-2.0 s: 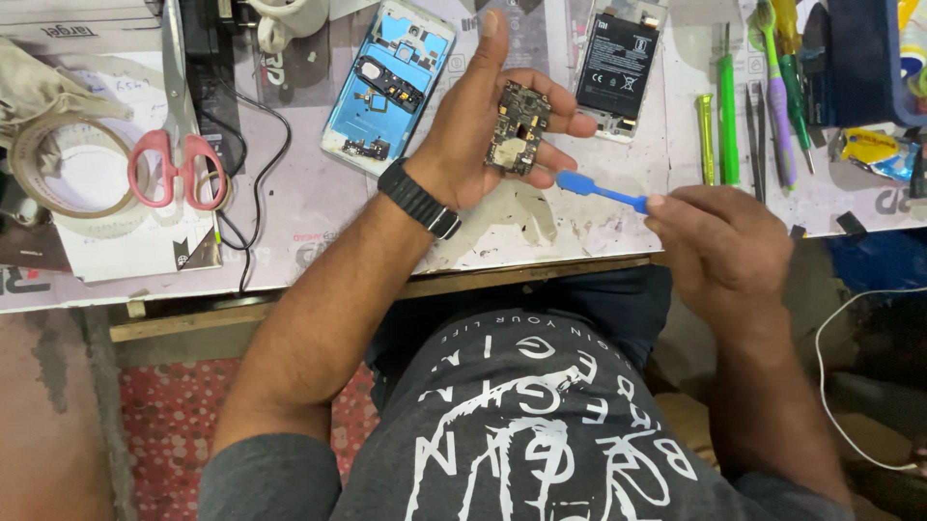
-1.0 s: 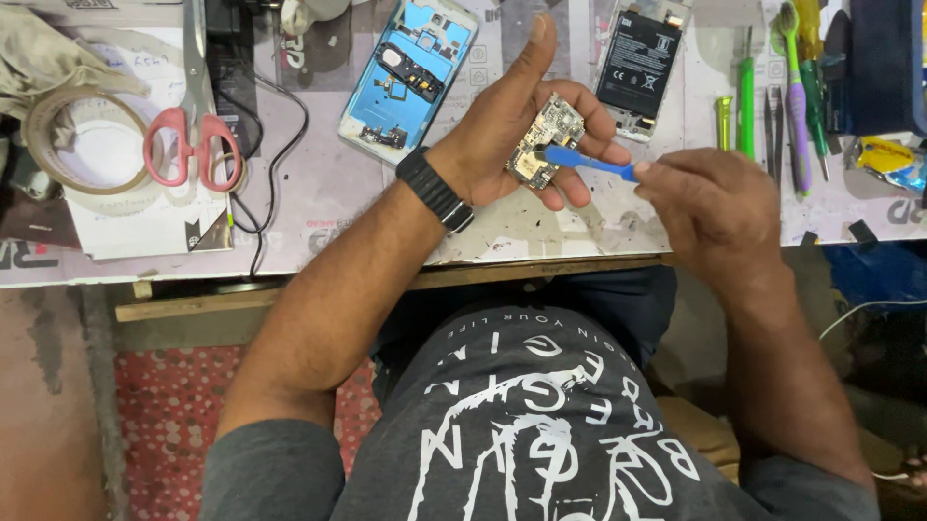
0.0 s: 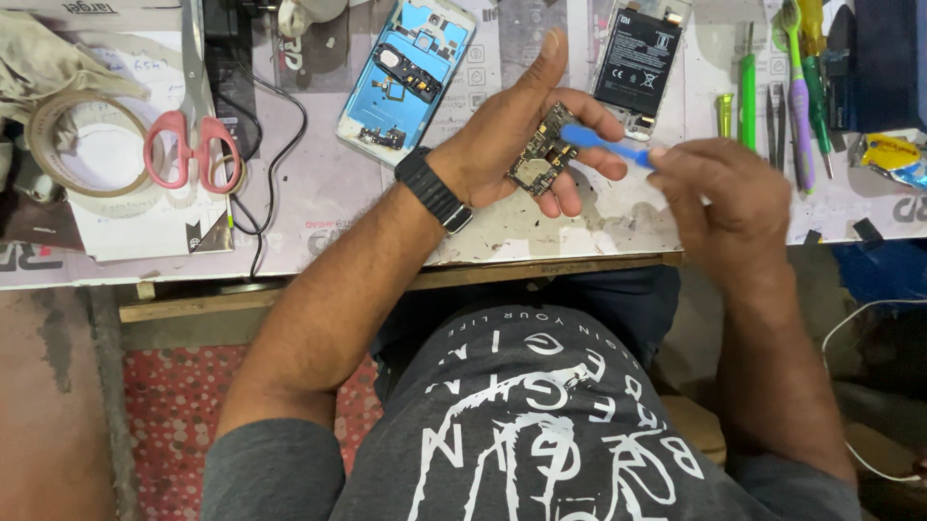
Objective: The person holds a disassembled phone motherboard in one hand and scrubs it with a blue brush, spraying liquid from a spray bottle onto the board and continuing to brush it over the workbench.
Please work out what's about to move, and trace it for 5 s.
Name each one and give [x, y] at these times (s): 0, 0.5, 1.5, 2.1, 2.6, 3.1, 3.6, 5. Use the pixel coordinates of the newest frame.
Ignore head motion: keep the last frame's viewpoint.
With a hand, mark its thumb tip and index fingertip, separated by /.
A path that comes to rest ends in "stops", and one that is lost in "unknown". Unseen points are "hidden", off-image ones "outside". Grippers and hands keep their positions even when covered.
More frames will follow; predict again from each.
phone motherboard: [546, 151] [549, 153] [550, 146] [547, 138] [546, 140] [547, 138] [541, 141] [542, 131]
blue brush: [618, 148] [613, 129] [595, 164] [600, 133] [610, 119] [615, 121] [592, 127] [600, 134]
left hand: [549, 23]/[616, 136] [549, 24]/[619, 139] [543, 18]/[614, 138] [532, 8]/[613, 123] [530, 10]/[614, 125] [530, 10]/[615, 122] [533, 12]/[610, 123] [532, 10]/[607, 111]
right hand: [653, 172]/[661, 163] [648, 156]/[657, 148] [642, 186]/[642, 171] [640, 158]/[635, 150] [642, 160]/[641, 139] [643, 161]/[646, 131] [627, 167]/[626, 138] [641, 169]/[633, 142]

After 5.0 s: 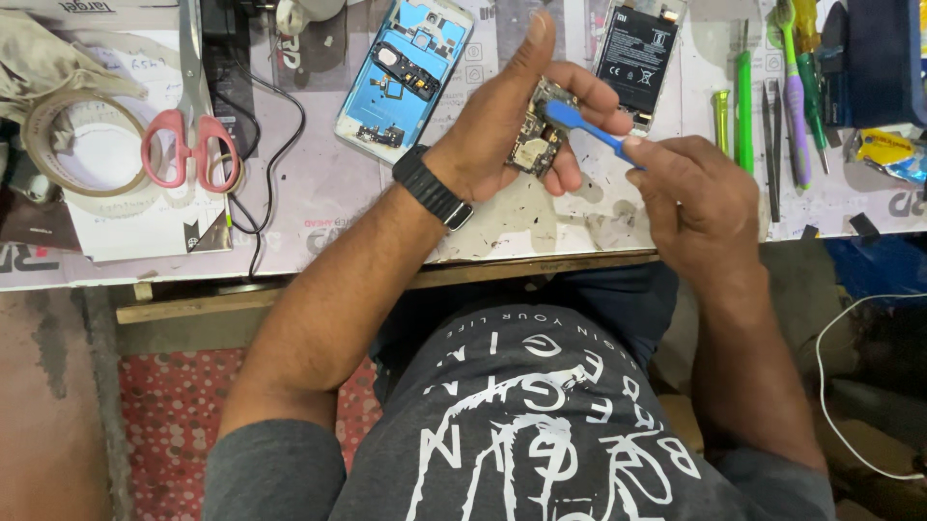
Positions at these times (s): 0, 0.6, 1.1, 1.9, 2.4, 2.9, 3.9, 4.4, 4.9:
blue brush: [598, 133] [597, 129] [594, 132] [595, 124] [595, 122] [593, 127] [627, 113] [618, 118] [633, 138]
left hand: [530, 9]/[605, 111] [522, 3]/[600, 92] [522, 5]/[600, 89] [545, 23]/[607, 104] [542, 19]/[608, 96] [528, 17]/[610, 99] [532, 13]/[623, 111] [534, 16]/[621, 117] [532, 16]/[620, 119]
right hand: [639, 168]/[630, 141] [632, 163]/[625, 138] [633, 168]/[624, 138] [631, 160]/[627, 127] [629, 160]/[628, 129] [634, 163]/[632, 140] [657, 154]/[665, 130] [660, 160]/[662, 132] [672, 167]/[671, 147]

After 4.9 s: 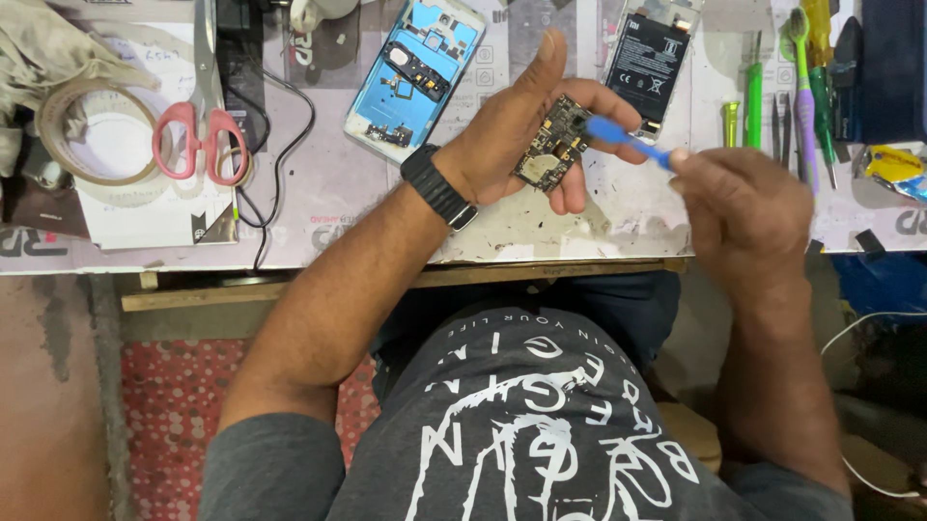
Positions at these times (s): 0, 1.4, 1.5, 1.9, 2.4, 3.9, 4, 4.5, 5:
blue brush: [640, 146] [588, 168] [583, 174] [568, 190] [586, 171] [629, 127] stops
left hand: [545, 23]/[628, 127] [547, 28]/[628, 139] [547, 24]/[628, 137] [555, 27]/[628, 140] [549, 27]/[620, 151] [548, 22]/[630, 140] [543, 24]/[625, 137] [542, 24]/[622, 116] [557, 34]/[628, 131]
right hand: [679, 176]/[678, 157] [637, 184]/[629, 176] [636, 189]/[616, 180] [620, 186]/[600, 183] [647, 174]/[627, 178] [678, 160]/[679, 136] [675, 158]/[678, 137] [666, 163]/[669, 131] [668, 165]/[671, 129]

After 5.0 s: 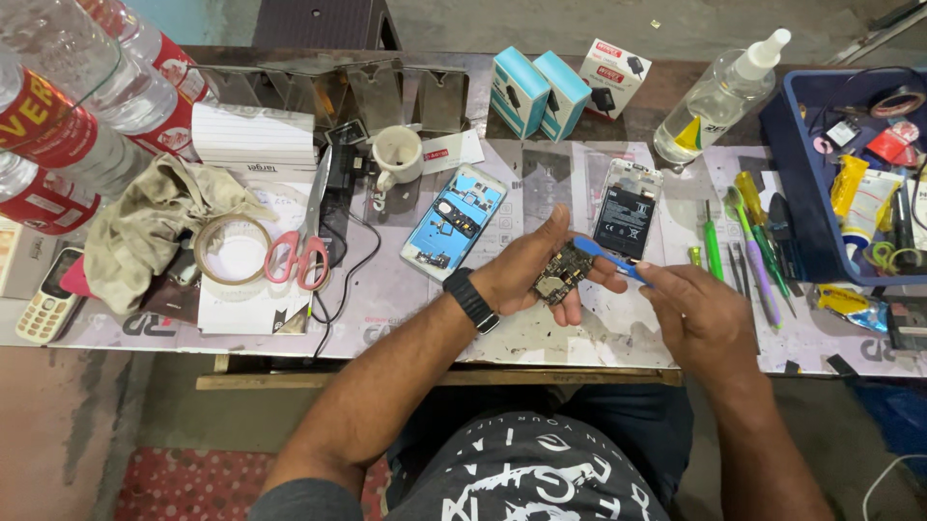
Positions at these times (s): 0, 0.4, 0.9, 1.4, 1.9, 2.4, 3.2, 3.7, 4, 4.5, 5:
blue brush: [614, 259] [616, 268] [616, 270] [624, 285] [605, 295] [614, 291] [605, 294] [586, 285] [589, 283] [596, 283] [612, 268]
right hand: [646, 291]/[642, 265] [645, 298]/[642, 272] [647, 297]/[642, 274] [649, 309]/[650, 288] [638, 306]/[635, 293] [648, 302]/[642, 298] [655, 302]/[627, 289] [639, 283]/[615, 279] [633, 274]/[611, 278] [628, 292]/[617, 280] [637, 277]/[640, 272]

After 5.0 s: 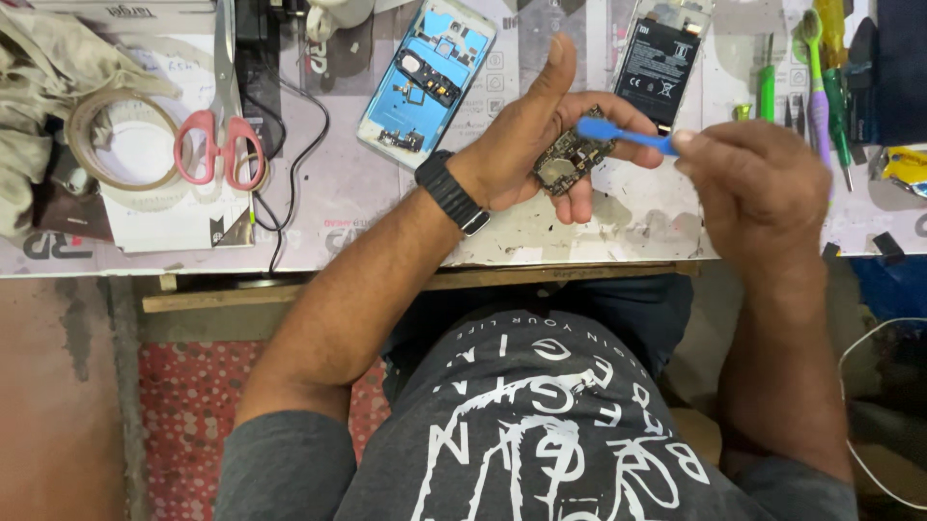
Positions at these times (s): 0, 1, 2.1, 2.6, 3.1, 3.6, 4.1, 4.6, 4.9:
blue brush: [637, 137] [611, 154] [645, 144] [625, 144] [597, 168] [596, 183] [593, 173] [607, 166] [605, 165]
right hand: [669, 149]/[676, 143] [650, 181]/[652, 160] [672, 172]/[683, 156] [658, 171]/[669, 155] [641, 188]/[641, 171] [644, 200]/[639, 184] [641, 194]/[637, 178] [643, 191]/[649, 174] [645, 184]/[639, 168]

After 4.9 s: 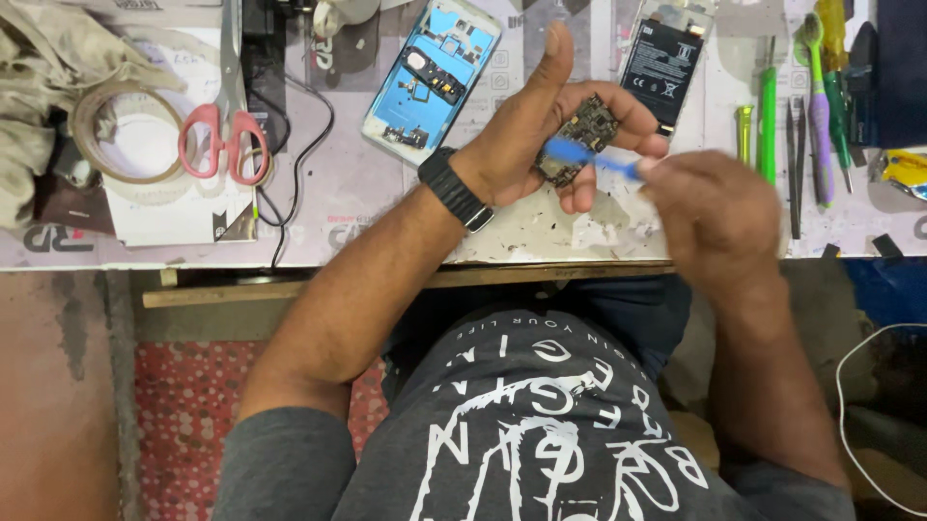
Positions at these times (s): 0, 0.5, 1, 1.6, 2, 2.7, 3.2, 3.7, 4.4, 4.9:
blue brush: [608, 164] [600, 171] [630, 147] [639, 147] [630, 131] [649, 144] [644, 140] [641, 143] [601, 196] [614, 157]
left hand: [547, 21]/[641, 129] [545, 19]/[643, 132] [545, 27]/[639, 131] [550, 36]/[641, 129] [549, 18]/[640, 128] [540, 20]/[639, 123] [552, 28]/[642, 129] [548, 25]/[638, 125] [565, 37]/[636, 132] [562, 34]/[634, 132]
right hand: [649, 183]/[643, 167] [645, 188]/[643, 174] [665, 172]/[672, 152] [672, 167]/[679, 155] [663, 158]/[671, 143] [675, 171]/[688, 155] [673, 168]/[688, 154] [673, 172]/[682, 157] [664, 207]/[652, 198] [652, 174]/[648, 153]

